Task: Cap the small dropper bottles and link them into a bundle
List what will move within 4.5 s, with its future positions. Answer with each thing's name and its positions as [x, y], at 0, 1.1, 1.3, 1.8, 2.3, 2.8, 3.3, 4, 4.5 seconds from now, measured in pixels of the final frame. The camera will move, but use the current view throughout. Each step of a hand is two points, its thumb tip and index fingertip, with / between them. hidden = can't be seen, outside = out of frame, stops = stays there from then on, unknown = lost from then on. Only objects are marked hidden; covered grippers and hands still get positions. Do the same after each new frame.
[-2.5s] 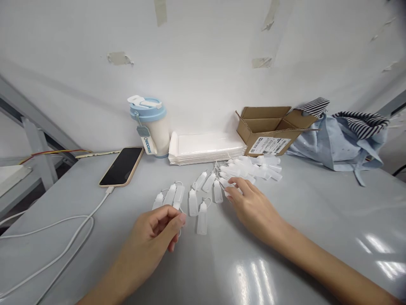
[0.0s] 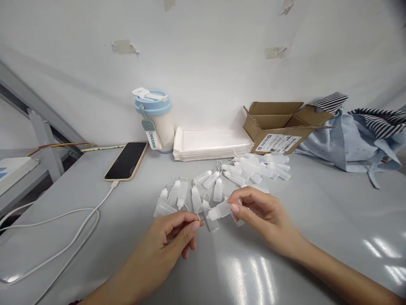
left hand: [199, 222]/[202, 239] [199, 225]/[198, 246] [199, 223]/[197, 245] [191, 214]/[197, 233] [193, 218]/[194, 242] [193, 226]/[195, 229] [194, 227]/[197, 239] [196, 224]/[196, 232] [196, 225]/[196, 237]
right hand: [233, 207]/[230, 211] [227, 217]/[223, 213] [228, 218]/[223, 214] [228, 214]/[223, 207] [228, 215]/[223, 209] [230, 212]/[226, 210] [230, 214]/[224, 210] [230, 214]/[224, 210] [229, 221]/[224, 214]

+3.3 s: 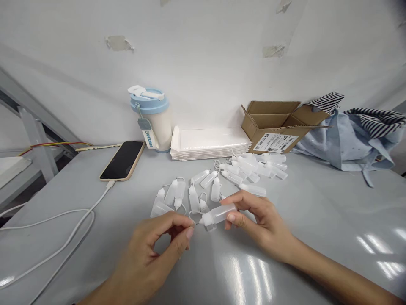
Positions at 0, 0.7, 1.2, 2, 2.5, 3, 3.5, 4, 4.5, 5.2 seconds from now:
small translucent dropper bottle: [218, 214] [217, 214] [215, 218] [216, 212] [216, 214] [215, 215] [186, 200] stops
small translucent dropper bottle: hidden hidden hidden hidden hidden hidden [230, 210] [231, 210] [227, 243] [224, 239]
left hand: [191, 227]/[194, 238] [193, 224]/[193, 232] [193, 224]/[193, 237] [193, 227]/[195, 227] [191, 226]/[195, 232] [189, 227]/[193, 236] [191, 236]/[180, 257] [195, 239]/[185, 261] [189, 226]/[199, 215] [194, 237]/[205, 237]
right hand: [228, 213]/[221, 210] [227, 213]/[221, 209] [226, 220]/[221, 213] [228, 214]/[223, 206] [228, 215]/[221, 207] [225, 219]/[219, 205] [226, 203]/[230, 199] [227, 208]/[240, 219] [220, 245]/[223, 241] [218, 242]/[224, 240]

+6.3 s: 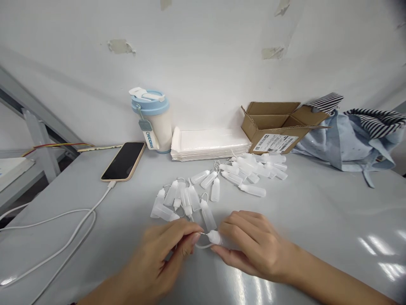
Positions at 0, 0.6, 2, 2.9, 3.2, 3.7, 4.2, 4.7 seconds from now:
small translucent dropper bottle: [223, 241] [220, 237] [212, 217] [211, 221] [212, 221] [212, 228] [211, 229] [213, 224]
left hand: [193, 237]/[201, 241] [193, 235]/[204, 236] [190, 215]/[190, 229] [192, 225]/[195, 226] [192, 225]/[195, 225] [190, 223]/[190, 241] [189, 224]/[190, 239] [193, 223]/[194, 232]
right hand: [215, 244]/[223, 239] [214, 240]/[220, 235] [225, 222]/[221, 215] [219, 229]/[218, 222] [221, 230]/[222, 223] [223, 236]/[223, 236] [221, 239]/[221, 235] [222, 232]/[222, 224]

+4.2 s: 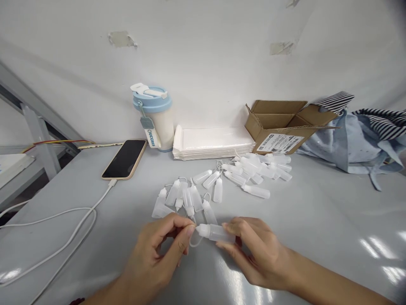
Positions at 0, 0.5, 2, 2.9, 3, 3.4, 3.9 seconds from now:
small translucent dropper bottle: [215, 232] [216, 227] [206, 200] stops
small translucent dropper bottle: [218, 191] [218, 191] [227, 203] [223, 213] [223, 215] [222, 216] [220, 219]
left hand: [192, 226]/[193, 242] [196, 225]/[196, 234] [188, 206]/[193, 208] [196, 215]/[197, 234] [195, 218]/[196, 236] [197, 219]/[197, 236] [197, 221]/[194, 238]
right hand: [225, 242]/[225, 238] [226, 235]/[226, 227] [241, 205]/[241, 205] [233, 211]/[232, 211] [232, 212]/[231, 212] [232, 213]/[231, 214] [229, 218]/[227, 218]

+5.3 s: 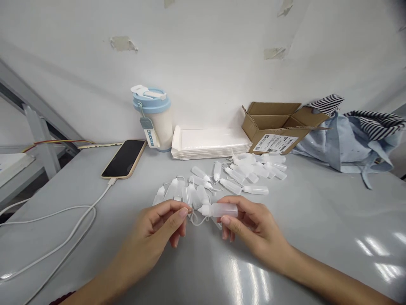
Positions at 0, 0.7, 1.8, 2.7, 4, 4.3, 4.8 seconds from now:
small translucent dropper bottle: [219, 210] [216, 219] [215, 218] [217, 199] stops
small translucent dropper bottle: [231, 186] [231, 186] [231, 186] [227, 183] [229, 186] [223, 201] [221, 202]
left hand: [188, 206]/[190, 219] [192, 217]/[189, 232] [192, 216]/[189, 234] [183, 204]/[187, 203] [185, 207]/[191, 205] [187, 206]/[193, 220] [190, 214]/[192, 218]
right hand: [223, 219]/[215, 207] [219, 227]/[208, 215] [218, 227]/[210, 214] [230, 196]/[222, 191] [246, 192]/[235, 179] [239, 207]/[226, 195] [237, 206]/[224, 195]

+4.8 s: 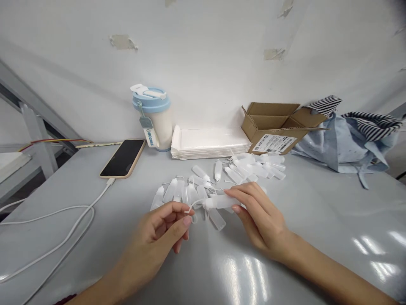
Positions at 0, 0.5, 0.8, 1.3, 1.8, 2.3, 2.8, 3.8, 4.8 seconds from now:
small translucent dropper bottle: [221, 202] [220, 209] [219, 209] [219, 211] [219, 211] [220, 211] [220, 211] [218, 212] [215, 213]
left hand: [190, 214]/[191, 218] [193, 215]/[196, 226] [193, 215]/[196, 228] [192, 216]/[195, 228] [193, 217]/[196, 231] [193, 216]/[195, 230] [192, 217]/[195, 230] [195, 227]/[196, 225] [196, 224]/[197, 230]
right hand: [237, 206]/[224, 195] [238, 213]/[222, 201] [236, 213]/[223, 200] [235, 213]/[221, 201] [236, 214]/[223, 203] [237, 213]/[224, 202] [238, 214]/[223, 203] [237, 214]/[223, 205] [232, 218]/[220, 207]

